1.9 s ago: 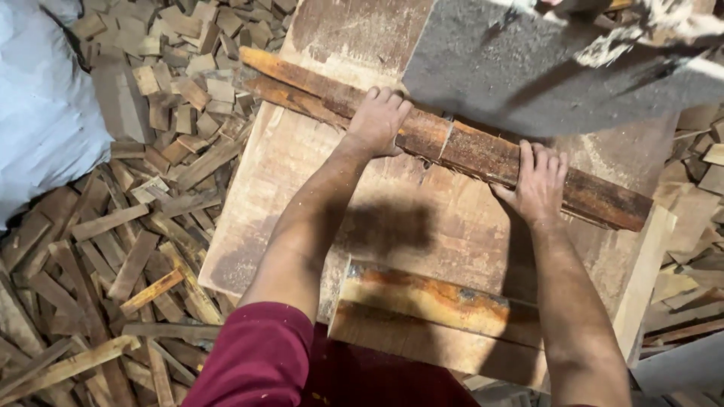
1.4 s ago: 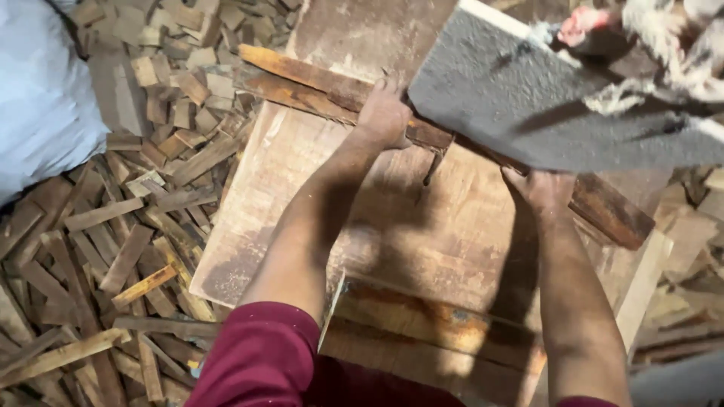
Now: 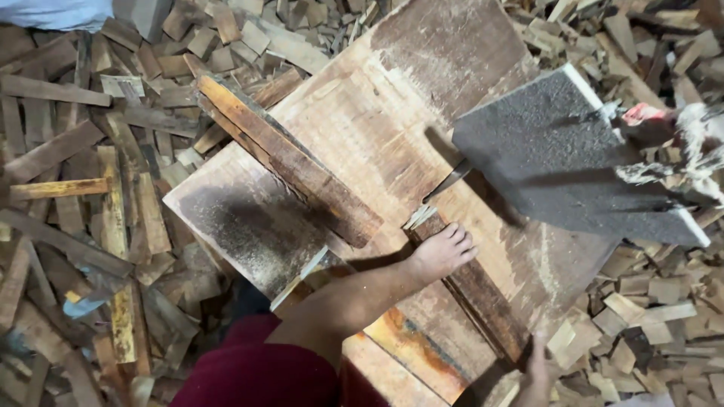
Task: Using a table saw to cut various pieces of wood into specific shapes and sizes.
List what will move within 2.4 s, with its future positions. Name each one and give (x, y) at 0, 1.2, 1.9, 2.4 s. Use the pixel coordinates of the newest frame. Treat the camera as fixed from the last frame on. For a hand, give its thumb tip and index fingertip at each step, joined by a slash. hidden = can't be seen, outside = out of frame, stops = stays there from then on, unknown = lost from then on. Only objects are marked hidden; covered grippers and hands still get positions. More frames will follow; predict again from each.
dark brown plank: (475, 288) (492, 269) (498, 260) (509, 252)
stack of short sawn planks: (466, 298) (482, 281) (489, 272) (498, 264)
left hand: (460, 259)/(478, 243) (459, 247)/(491, 223) (480, 231)/(497, 216) (493, 224)/(501, 213)
right hand: (542, 332)/(536, 337) (553, 303)/(546, 317) (559, 297)/(551, 306) (571, 287)/(564, 295)

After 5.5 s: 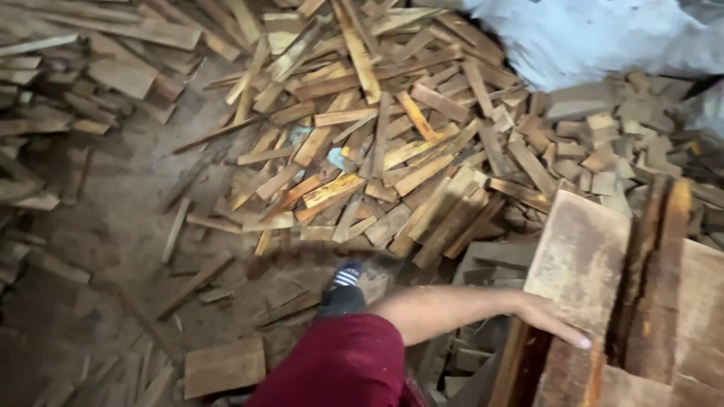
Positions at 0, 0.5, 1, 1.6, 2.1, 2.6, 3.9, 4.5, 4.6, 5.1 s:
long orange plank: (322, 130) (322, 130) (322, 130) (322, 130) (322, 130) (317, 104) hidden (311, 60) (310, 62) (328, 72)
pale tan plank: hidden hidden hidden hidden hidden hidden (315, 80) (325, 55) (327, 50) (341, 61)
wide reddish-brown plank: hidden hidden hidden hidden hidden hidden hidden (351, 6) (351, 6) (365, 31)
left hand: (578, 341)/(582, 332) (403, 333)/(403, 324) (342, 296)/(334, 291) (350, 220)/(343, 217) (305, 136)/(300, 138) (297, 109)/(293, 110) (300, 107)/(302, 109) (284, 87)/(294, 97) (277, 87)/(289, 96) (294, 91)/(301, 101)

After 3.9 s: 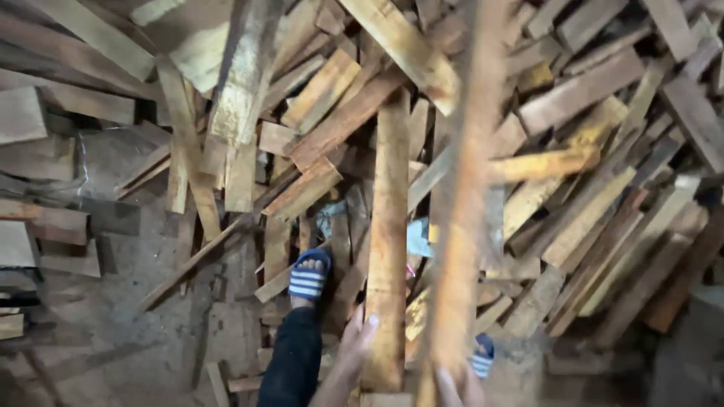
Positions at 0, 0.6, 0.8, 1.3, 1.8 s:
long orange plank: hidden (372, 190) (371, 193) (407, 203) (381, 214)
pale tan plank: (388, 237) (400, 203) (400, 190) (435, 207) (401, 244)
wide reddish-brown plank: hidden (456, 151) (456, 151) (514, 219) (578, 293)
left hand: (375, 317)/(378, 300) (338, 333)/(359, 313) (323, 339)/(351, 316) (359, 342)/(374, 319) (371, 341)/(376, 323)

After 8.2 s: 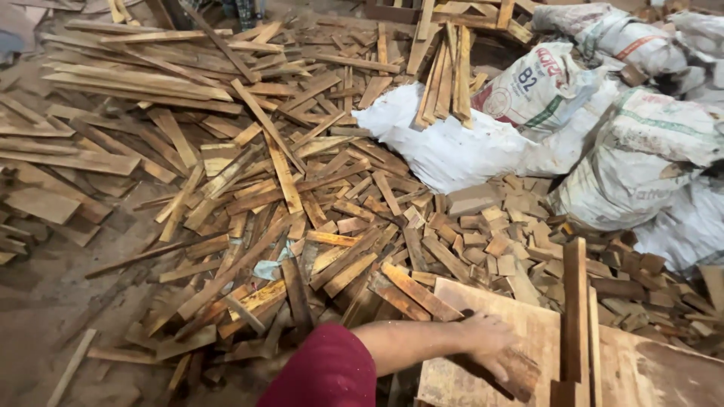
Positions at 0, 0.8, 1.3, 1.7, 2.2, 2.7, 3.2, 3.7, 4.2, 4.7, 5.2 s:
long orange plank: (575, 311) (515, 389) (540, 371) (547, 373) (548, 373) (538, 358) (528, 340) (537, 311) (566, 254) (554, 244) (557, 244)
pale tan plank: (594, 345) outside hidden hidden hidden hidden hidden hidden hidden hidden hidden
wide reddish-brown plank: hidden hidden outside outside outside outside outside outside (539, 347) (532, 342) (540, 345)
left hand: (499, 387)/(517, 346) (517, 358)/(543, 359) (515, 356)/(537, 349) (527, 364)/(547, 367) outside (513, 405)/outside (505, 402)/outside (502, 373)/(556, 388) (503, 364)/(552, 381) (500, 363)/(549, 376) (512, 363)/(566, 383)

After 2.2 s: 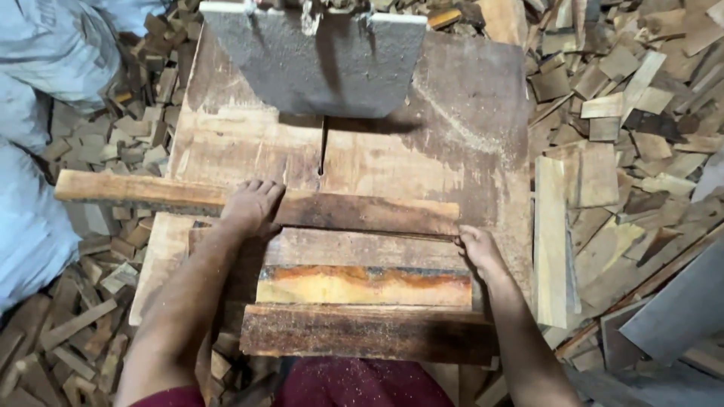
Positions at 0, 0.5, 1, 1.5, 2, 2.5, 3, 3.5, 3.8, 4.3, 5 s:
bunch of tapered orange offcuts: (209, 328) (209, 328) (209, 328) (209, 328) (209, 328) (209, 328) (209, 328) (209, 328) (209, 328) (209, 328) (149, 325)
long orange plank: (221, 200) (210, 205) (199, 208) (159, 204) (51, 186) (53, 186) (53, 183) (48, 181) (48, 173) (102, 194) (210, 214)
wide reddish-brown plank: (351, 213) (349, 213) (341, 211) (303, 213) (193, 211) (196, 210) (195, 205) (192, 193) (191, 184) (231, 210) (344, 232)
left hand: (278, 230)/(279, 185) (261, 232)/(269, 189) (263, 236)/(272, 188) (235, 240)/(242, 183) (224, 240)/(233, 190) (225, 241)/(232, 190) (222, 232)/(228, 182) (103, 184)/(120, 184) (112, 176)/(131, 182) (160, 242)/(142, 241) (186, 320)/(146, 269)
right hand: (461, 234)/(455, 228) (445, 224)/(441, 228) (435, 222)/(443, 230) (396, 235)/(411, 231) (284, 258)/(307, 227) (242, 242)/(249, 192) (241, 232)/(246, 188) (233, 213)/(237, 168) (232, 207)/(238, 163) (286, 228)/(290, 187) (386, 263)/(393, 219)

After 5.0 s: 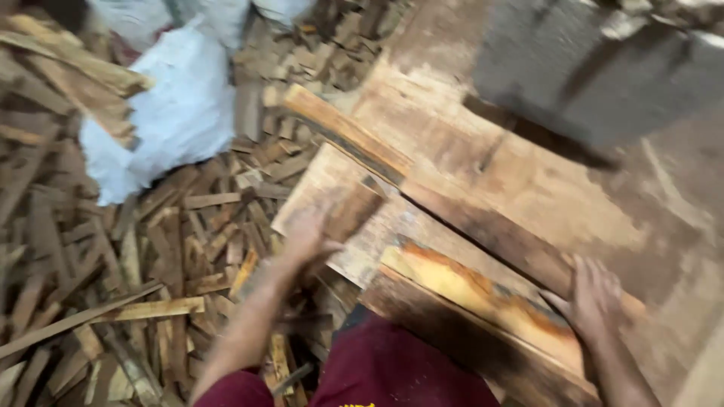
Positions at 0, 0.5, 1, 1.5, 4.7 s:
dark brown plank: (475, 345) (465, 350) (519, 255) (531, 266) hidden
bunch of tapered orange offcuts: (317, 243) (312, 240) (323, 267) stops
wide reddish-brown plank: (515, 243) (526, 264) hidden hidden hidden
left hand: (341, 252)/(330, 196) (342, 234)/(320, 189) (441, 247)/(455, 194) (441, 232)/(465, 188) (432, 209)/(436, 193)
right hand: (543, 294)/(578, 254) outside/(564, 376) (585, 317)/(611, 277) (654, 348)/(651, 338) unknown

